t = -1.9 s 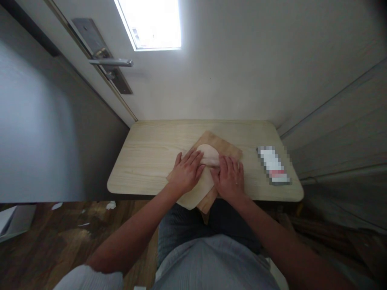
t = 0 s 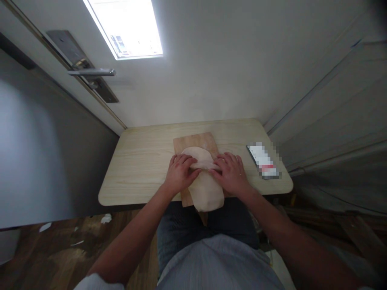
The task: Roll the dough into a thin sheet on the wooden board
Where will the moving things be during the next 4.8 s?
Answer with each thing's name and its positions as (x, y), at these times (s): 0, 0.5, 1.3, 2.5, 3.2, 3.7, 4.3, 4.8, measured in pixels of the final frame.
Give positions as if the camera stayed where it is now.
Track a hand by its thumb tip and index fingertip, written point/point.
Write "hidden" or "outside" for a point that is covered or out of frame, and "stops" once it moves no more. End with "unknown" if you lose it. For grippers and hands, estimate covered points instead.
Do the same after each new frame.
pale wooden rolling pin: (204, 165) (202, 163) (202, 162) (203, 166) (201, 160) (201, 159) (201, 156) (200, 155)
left hand: (200, 171)/(197, 163) (195, 152)/(194, 144) (196, 149)/(195, 141) (196, 159)/(193, 149) (195, 147)/(191, 140) (196, 145)/(192, 138) (195, 141)/(192, 137) (192, 135)/(189, 137)
right hand: (210, 170)/(213, 164) (211, 159)/(214, 151) (210, 153)/(212, 144) (209, 162)/(212, 151) (207, 149)/(209, 143) (207, 147)/(210, 140) (206, 144)/(209, 138) (207, 140)/(210, 135)

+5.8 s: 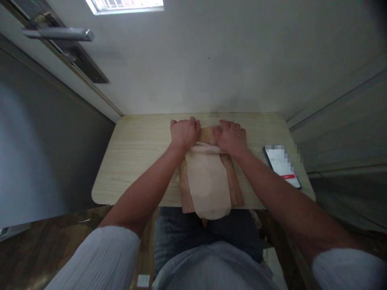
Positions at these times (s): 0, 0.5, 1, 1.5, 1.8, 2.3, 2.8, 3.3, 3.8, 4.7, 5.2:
pale wooden rolling pin: (206, 149) (207, 148) (207, 151) (207, 160) (208, 161) (207, 160) (205, 155) (203, 152) (203, 150) (201, 144) (202, 142)
left hand: (199, 121)/(194, 127) (198, 118)/(194, 125) (198, 128)/(194, 130) (198, 146)/(190, 140) (203, 153)/(192, 140) (204, 149)/(194, 137) (201, 140)/(193, 135) (198, 132)/(191, 135) (198, 126)/(189, 130) (197, 118)/(190, 124) (197, 116)/(191, 121)
right hand: (215, 129)/(221, 123) (215, 126)/(222, 120) (216, 134)/(222, 131) (217, 149)/(221, 140) (219, 151)/(221, 145) (216, 152)/(220, 143) (213, 146)/(216, 139) (208, 141)/(213, 135) (207, 137)/(212, 133) (206, 129)/(213, 124) (206, 126)/(214, 122)

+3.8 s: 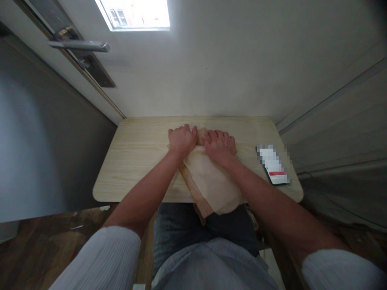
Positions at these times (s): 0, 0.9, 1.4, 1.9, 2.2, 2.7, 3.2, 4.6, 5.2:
pale wooden rolling pin: (201, 149) (199, 144) (200, 143) (200, 145) (200, 148) (201, 167) (216, 171) (220, 178) (218, 172)
flat sheet of dough: (212, 178) (211, 177) (212, 178) (211, 176) (210, 175) (208, 179) (212, 180) (208, 185) (208, 185)
left hand: (196, 127)/(188, 131) (195, 120)/(189, 126) (196, 118)/(190, 123) (196, 119)/(190, 124) (194, 132)/(192, 132) (191, 162)/(191, 153) (205, 169)/(204, 164) (205, 166)/(207, 155) (209, 155)/(211, 144)
right hand: (205, 137)/(209, 133) (204, 130)/(210, 126) (204, 127)/(211, 124) (206, 130)/(211, 127) (206, 142)/(210, 135) (208, 177)/(211, 163) (233, 182)/(232, 174) (231, 184)/(234, 177) (231, 165)/(233, 156)

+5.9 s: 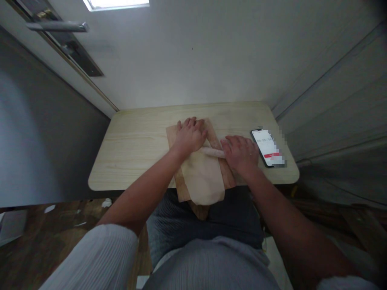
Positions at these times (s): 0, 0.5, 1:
left hand: (206, 130)/(204, 122) (206, 122)/(202, 120) (207, 115)/(203, 116)
right hand: (225, 142)/(227, 140) (227, 136)/(230, 136) (228, 130)/(232, 135)

